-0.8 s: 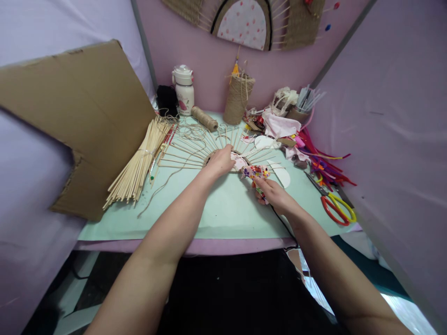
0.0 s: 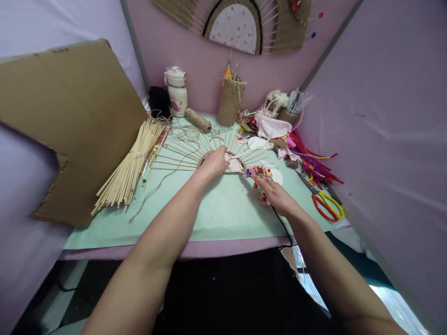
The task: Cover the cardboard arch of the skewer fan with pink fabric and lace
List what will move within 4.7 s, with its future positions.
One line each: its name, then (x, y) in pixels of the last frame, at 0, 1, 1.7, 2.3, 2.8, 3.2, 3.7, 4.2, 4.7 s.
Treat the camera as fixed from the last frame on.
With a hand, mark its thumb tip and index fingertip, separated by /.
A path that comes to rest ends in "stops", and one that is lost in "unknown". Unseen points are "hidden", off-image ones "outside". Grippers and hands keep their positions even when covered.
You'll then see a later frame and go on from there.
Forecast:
colorful patterned glue gun: (261, 179) (270, 175) (284, 189) stops
left hand: (234, 162)/(235, 149) (234, 162)/(234, 149) (245, 166)/(257, 153) (238, 165)/(238, 166) (243, 167)/(239, 167) (243, 168)/(239, 165) (242, 168)/(238, 166) (236, 168)/(238, 164) (241, 168)/(238, 165)
right hand: (262, 175)/(263, 186) (271, 178)/(271, 184) (269, 159)/(254, 148) (259, 165)/(257, 168) (262, 164)/(257, 164) (253, 170)/(254, 171) (256, 171)/(256, 173) (245, 169)/(247, 167) (252, 169)/(252, 168)

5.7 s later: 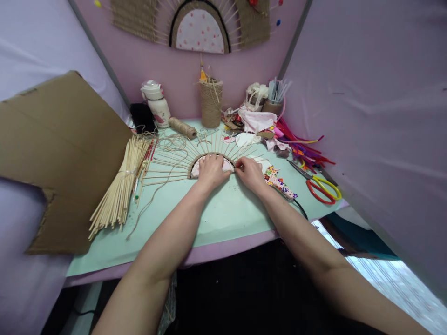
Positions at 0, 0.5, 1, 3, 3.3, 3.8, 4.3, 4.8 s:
skewer fan with pink fabric arch: (213, 166) (214, 165) (215, 164) (212, 165) (212, 165) (210, 163) (211, 156) (190, 127)
red and yellow handled scissors: (316, 183) (316, 183) (316, 183) hidden (231, 162) (216, 154) (242, 162) (235, 198)
white paper semicircle: (265, 164) (265, 164) (265, 164) (265, 164) (265, 164) (265, 164) (265, 164) (248, 146)
left hand: (237, 169)/(231, 164) (237, 170)/(230, 165) (209, 172)/(207, 162) (199, 184)/(193, 177) (193, 185)/(189, 181) (198, 174)/(194, 168) (203, 159)/(201, 154) (174, 131)/(171, 125)

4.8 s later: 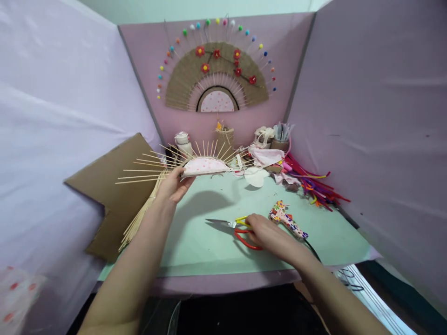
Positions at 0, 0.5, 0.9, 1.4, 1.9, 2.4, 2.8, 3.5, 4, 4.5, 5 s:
skewer fan with pink fabric arch: (205, 166) (218, 169) (219, 175) (213, 169) (215, 158) (218, 151) (221, 149) (224, 153) (222, 151) (221, 150) (215, 147)
red and yellow handled scissors: (239, 228) (232, 228) (232, 228) (232, 228) (232, 228) (232, 228) (232, 228) (232, 228) (232, 228) (231, 232) (266, 198)
white paper semicircle: (255, 180) (248, 194) stops
left hand: (194, 169)/(192, 165) (206, 174)/(208, 168) (206, 179)/(206, 176) (200, 167)/(203, 167) (225, 160)/(228, 151) (224, 146)/(228, 144) (229, 144)/(234, 128) (233, 152)/(239, 132) (237, 145)/(240, 141) (235, 141)/(240, 130) (226, 140)/(230, 115)
right hand: (261, 231)/(258, 233) (272, 188)/(270, 187) (261, 172)/(254, 160) (245, 163)/(241, 163) (239, 150)/(235, 152) (238, 144)/(236, 146) (239, 144)/(237, 146) (243, 141)/(243, 147) (252, 135)/(251, 136) (255, 226)/(247, 223) (272, 202)/(272, 201)

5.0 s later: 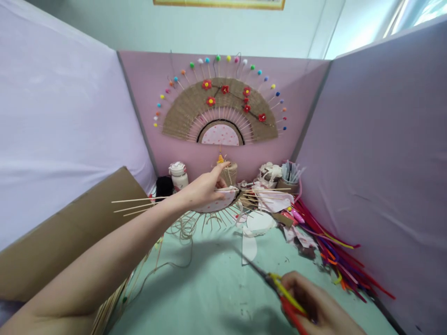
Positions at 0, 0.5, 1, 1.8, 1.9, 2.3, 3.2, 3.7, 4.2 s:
skewer fan with pink fabric arch: (215, 198) (218, 199) (219, 197) (221, 197) (220, 196) (220, 202) (206, 247) (221, 252) (221, 254)
red and yellow handled scissors: (281, 290) (281, 200) (276, 197) (282, 191) (281, 202) (221, 313) (225, 328) stops
left hand: (230, 195)/(237, 161) (234, 193)/(241, 159) (235, 192)/(240, 157) (236, 190)/(240, 160) (236, 189)/(242, 163) (233, 196)/(243, 173) (237, 261)/(246, 251) (243, 254)/(248, 248) (243, 267)/(244, 247)
right hand: (290, 303)/(290, 295) (286, 208)/(286, 195) (280, 203)/(286, 200) (287, 196)/(295, 201) (284, 212)/(294, 215) (246, 319)/(236, 306) (259, 232)/(256, 233) (268, 262)/(261, 254) (259, 266)/(256, 270)

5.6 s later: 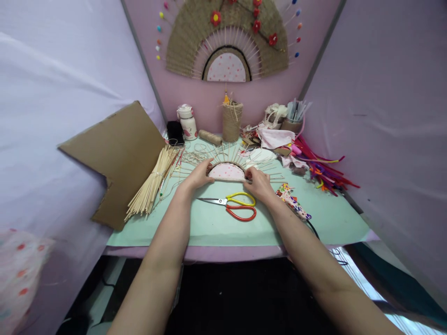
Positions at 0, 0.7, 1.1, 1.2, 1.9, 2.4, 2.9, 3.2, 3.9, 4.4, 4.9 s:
left hand: (222, 179)/(222, 158) (216, 178)/(218, 158) (204, 160)/(204, 161) (208, 159)/(206, 164) (216, 159)/(213, 162) (231, 181)/(227, 158) (232, 181)/(228, 159) (231, 181)/(226, 158) (228, 180)/(223, 157) (225, 180)/(222, 158) (223, 181)/(219, 156)
right hand: (254, 181)/(253, 175) (258, 181)/(254, 174) (268, 171)/(265, 166) (264, 177)/(261, 174) (253, 200)/(251, 196) (257, 176)/(254, 176) (257, 190)/(253, 186) (256, 183)/(254, 180) (253, 178)/(253, 173) (257, 177)/(253, 173) (261, 182)/(255, 176)

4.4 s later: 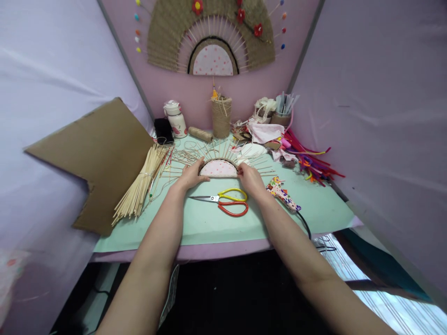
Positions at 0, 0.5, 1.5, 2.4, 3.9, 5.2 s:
skewer fan with pink fabric arch: (219, 168) (219, 168) (219, 168) (220, 156) (220, 160) (219, 166)
red and yellow handled scissors: (223, 200) (223, 200) (271, 196) (254, 196) (253, 188) (233, 206)
left hand: (217, 178)/(213, 156) (215, 179)/(210, 154) (219, 178)/(218, 161) (220, 163)/(214, 153) (221, 167)/(216, 157) (220, 174)/(215, 159)
right hand: (249, 173)/(245, 169) (252, 178)/(247, 172) (268, 208)/(267, 200) (257, 192)/(257, 202) (258, 190)/(268, 195) (247, 211)/(248, 207)

